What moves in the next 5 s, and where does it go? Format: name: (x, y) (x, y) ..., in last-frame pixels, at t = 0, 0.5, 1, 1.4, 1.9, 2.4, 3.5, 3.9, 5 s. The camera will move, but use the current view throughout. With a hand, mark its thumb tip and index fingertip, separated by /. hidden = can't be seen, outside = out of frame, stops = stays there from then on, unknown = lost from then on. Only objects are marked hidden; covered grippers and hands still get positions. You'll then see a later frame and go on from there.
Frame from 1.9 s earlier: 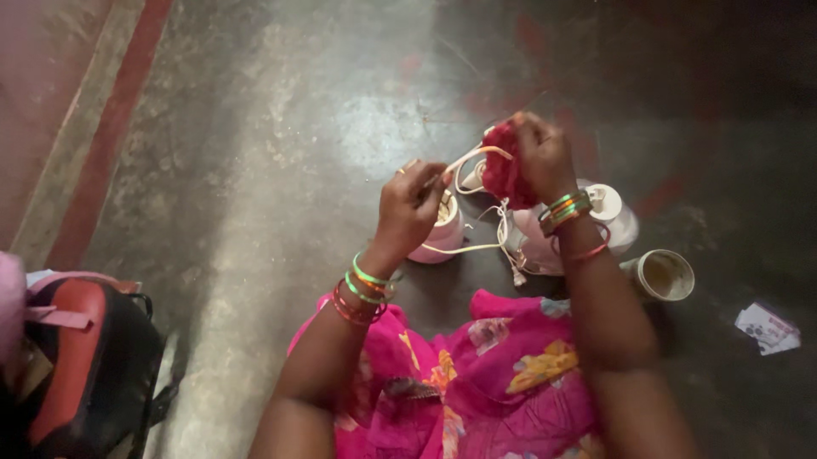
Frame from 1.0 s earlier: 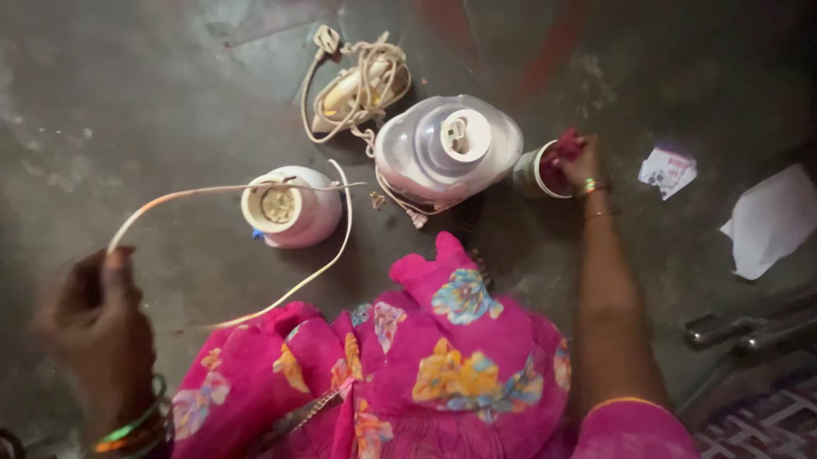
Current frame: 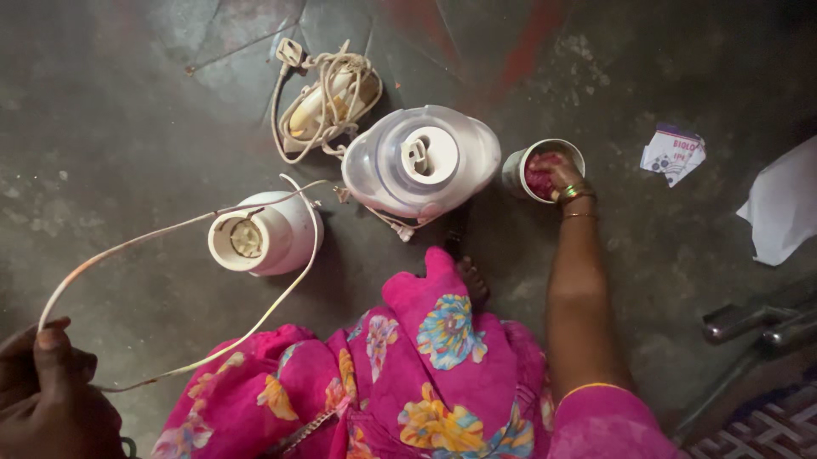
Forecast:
dark red cloth: (541, 176) (554, 170) (557, 170) (555, 165) (579, 161) (576, 160) (243, 238) (267, 197) (305, 129)
white mixer power cord with plug: (47, 311) (47, 313) (40, 316) (49, 315) (52, 318) (45, 324) (213, 265) (132, 248) (197, 214)
left hand: (46, 334)/(65, 328) (44, 332)/(61, 326) (43, 337)/(55, 333) (50, 337)/(68, 329) (52, 335)/(70, 329) (47, 344)/(67, 336) (198, 260)/(192, 247) (81, 293)/(72, 285) (157, 271)/(166, 264)
right hand: (534, 160)/(535, 152) (553, 158)/(557, 147) (575, 134)/(565, 154) (588, 148)/(566, 144) (580, 146)/(589, 134) (586, 128)/(576, 151) (251, 240)/(203, 198) (248, 213)/(226, 179) (295, 128)/(270, 99)

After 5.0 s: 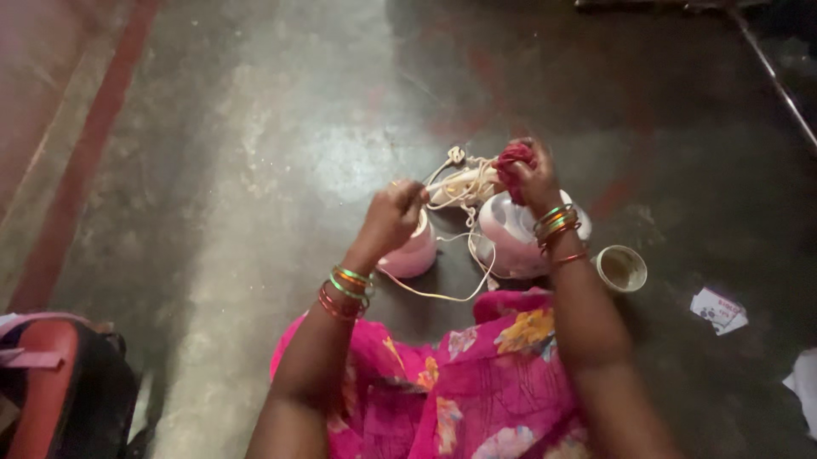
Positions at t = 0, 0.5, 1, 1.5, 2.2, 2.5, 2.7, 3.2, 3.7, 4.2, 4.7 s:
dark red cloth: (513, 168) (445, 178) (468, 203) (477, 206) (468, 211) (472, 187) (495, 162) (413, 187) (457, 206) (414, 193) (447, 214)
white mixer power cord with plug: (444, 184) (441, 224) (383, 167) (409, 193) (412, 182) (414, 164) (430, 164) (352, 105) (305, 191) (363, 171) (321, 199)
left hand: (421, 196)/(422, 197) (430, 185)/(435, 177) (353, 162)/(353, 158) (388, 196)/(378, 171) (390, 177)/(381, 176) (405, 191)/(395, 168) (418, 173)/(419, 173) (349, 117)/(365, 121) (178, 173)/(171, 173) (312, 152)/(342, 157) (194, 178)/(220, 191)
right hand: (508, 166)/(506, 149) (435, 194)/(427, 168) (463, 206)/(457, 197) (469, 207)/(468, 205) (464, 221)/(447, 202) (470, 191)/(458, 173) (501, 157)/(484, 144) (406, 189)/(397, 167) (450, 217)/(436, 193) (407, 202)/(398, 189) (437, 225)/(424, 202)

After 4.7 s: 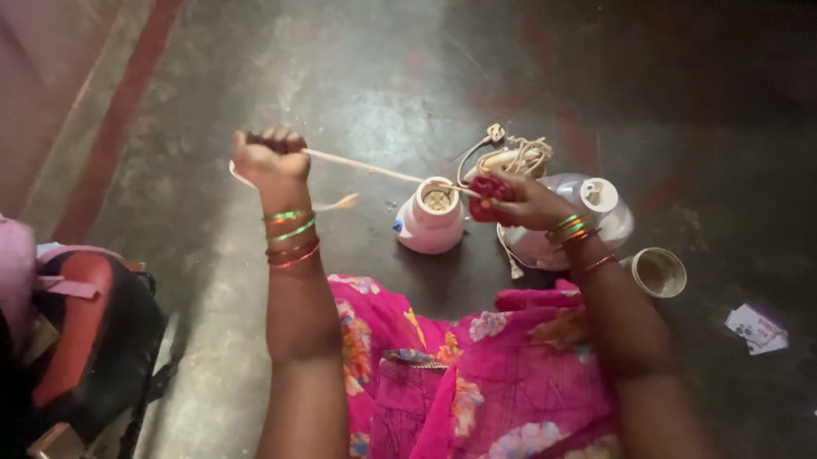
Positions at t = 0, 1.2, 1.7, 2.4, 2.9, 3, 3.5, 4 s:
dark red cloth: (489, 198) (449, 201) (469, 213) (446, 183) (460, 168) (465, 166) (479, 178) (439, 192)
white mixer power cord with plug: (364, 167) (359, 170) (401, 167) (407, 147) (412, 148) (416, 153) (419, 136) (421, 183)
left hand: (242, 132)/(266, 147) (368, 111)/(394, 146) (436, 150)/(462, 154) (420, 135)/(459, 111) (424, 134)/(466, 106) (428, 136)/(472, 107) (442, 134)/(481, 114) (378, 130)/(416, 144)
right hand: (478, 208)/(466, 183) (454, 193)/(455, 188) (467, 182)/(457, 176) (447, 181)/(448, 170) (460, 167)/(462, 154) (456, 164)/(460, 151) (491, 172)/(483, 162) (435, 197)/(437, 190)

